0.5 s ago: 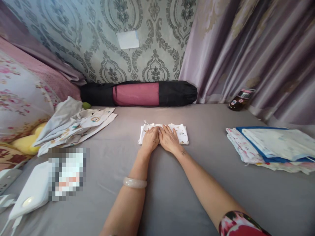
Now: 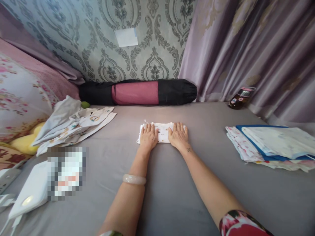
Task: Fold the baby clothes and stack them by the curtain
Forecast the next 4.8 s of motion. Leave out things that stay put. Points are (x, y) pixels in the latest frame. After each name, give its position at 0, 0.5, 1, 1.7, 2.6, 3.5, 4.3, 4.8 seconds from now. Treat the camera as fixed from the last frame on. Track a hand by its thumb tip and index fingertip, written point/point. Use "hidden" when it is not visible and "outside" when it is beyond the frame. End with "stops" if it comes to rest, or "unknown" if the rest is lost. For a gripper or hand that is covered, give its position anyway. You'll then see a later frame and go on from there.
white baby garment with small dots: (163, 133) (164, 133) (162, 133) (162, 132) (170, 143) (165, 155) stops
left hand: (157, 130)/(154, 125) (153, 128)/(151, 124) (148, 128)/(148, 125) (149, 127)/(147, 117) (144, 143)/(148, 141) (159, 148)/(162, 140) (164, 152)/(163, 141) (164, 152)/(159, 141)
right hand: (170, 128)/(175, 124) (177, 127)/(173, 127) (175, 127)/(178, 126) (178, 127)/(178, 124) (196, 144)/(189, 143) (171, 151)/(167, 140) (167, 153)/(164, 142) (170, 151)/(169, 140)

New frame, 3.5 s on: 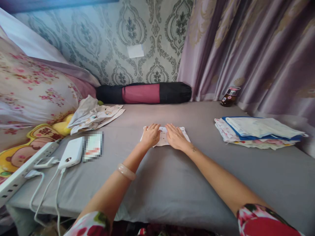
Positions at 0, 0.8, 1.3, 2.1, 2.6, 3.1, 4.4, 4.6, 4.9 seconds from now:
left hand: (159, 131)/(161, 126) (163, 135)/(162, 128) (163, 135)/(159, 128) (158, 134)/(154, 129) (155, 134)/(152, 129) (160, 132)/(158, 127) (144, 127)/(146, 123) (138, 128)/(139, 123) (137, 129)/(137, 124)
right hand: (168, 133)/(165, 126) (165, 136)/(163, 129) (168, 135)/(167, 128) (173, 132)/(176, 127) (174, 132)/(178, 128) (169, 132)/(170, 126) (156, 133)/(157, 128) (151, 132)/(151, 126) (148, 134)/(150, 128)

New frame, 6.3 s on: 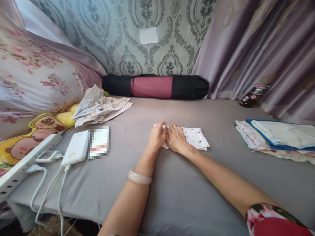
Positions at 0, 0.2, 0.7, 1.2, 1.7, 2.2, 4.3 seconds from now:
white baby garment with small dots: (180, 138) (180, 137) (179, 136) (178, 137) (179, 138) (177, 137) (287, 125)
left hand: (163, 129)/(167, 124) (164, 133)/(169, 128) (172, 134)/(171, 127) (176, 136)/(175, 129) (179, 140)/(177, 131) (178, 139)/(177, 131) (264, 117)/(261, 120)
right hand: (167, 133)/(166, 126) (167, 133)/(166, 127) (177, 134)/(177, 126) (178, 135)/(177, 128) (184, 136)/(185, 128) (191, 129)/(189, 125) outside

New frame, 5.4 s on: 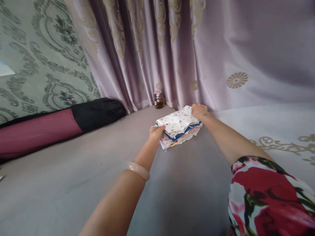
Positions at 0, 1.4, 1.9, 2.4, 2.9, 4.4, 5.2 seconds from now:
white baby garment with small dots: (178, 121) (151, 135) stops
white lion-print baby shirt: outside outside outside outside outside outside (14, 187)
left hand: (165, 125)/(165, 129) (105, 158)/(101, 153) (76, 172)/(73, 167) (75, 171)/(72, 166) (70, 172)/(70, 171) outside (45, 161)/(52, 162)
right hand: (194, 111)/(192, 110) (168, 116)/(173, 114) (167, 116)/(172, 112) (163, 118)/(168, 114) (113, 150)/(118, 145) (86, 172)/(92, 160) (86, 171)/(91, 159)

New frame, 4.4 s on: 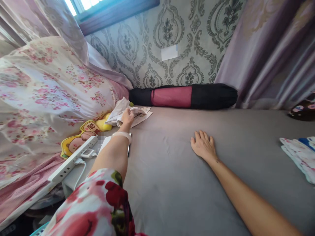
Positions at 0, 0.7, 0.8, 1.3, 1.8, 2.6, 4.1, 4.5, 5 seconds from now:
white lion-print baby shirt: (134, 115) (161, 122) (165, 123) (174, 126) (184, 129) (197, 143) (198, 140) stops
left hand: (132, 111)/(133, 112) (181, 117)/(182, 120) (185, 120)/(186, 122) (197, 138)/(197, 130) (190, 133)/(192, 128) (200, 135)/(200, 137) (186, 134)/(185, 132) (183, 137)/(182, 136) (183, 131)/(184, 133)
right hand: (194, 138)/(196, 132) (194, 138)/(197, 131) (196, 137)/(199, 130) (200, 136)/(197, 132) (216, 127)/(215, 127) (207, 137)/(202, 133) (215, 136)/(217, 140) (216, 136)/(218, 141) (219, 140)/(219, 142)

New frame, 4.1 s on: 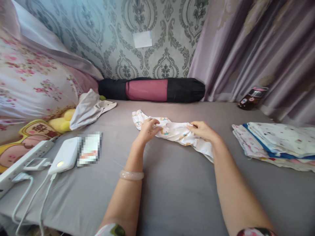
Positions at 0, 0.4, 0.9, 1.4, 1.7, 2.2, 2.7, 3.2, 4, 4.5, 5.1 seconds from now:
white lion-print baby shirt: (173, 132) (173, 132) (174, 132) (177, 129) (175, 128) (183, 112) (185, 103) (182, 111) (181, 122) (181, 142) (186, 130)
left hand: (161, 127)/(160, 126) (158, 130)/(158, 129) (158, 125)/(159, 126) (152, 115)/(150, 115) (138, 108)/(137, 107) (140, 69)/(139, 79) (153, 70)/(150, 76) (148, 69)/(147, 76) (121, 65)/(127, 72) (106, 55)/(112, 61) unknown
right hand: (186, 127)/(188, 130) (187, 127)/(189, 131) (189, 130)/(190, 132) (196, 123)/(195, 125) (222, 122)/(210, 115) (248, 71)/(236, 76) (230, 72)/(223, 80) (229, 72)/(222, 78) (252, 80)/(238, 78) unknown

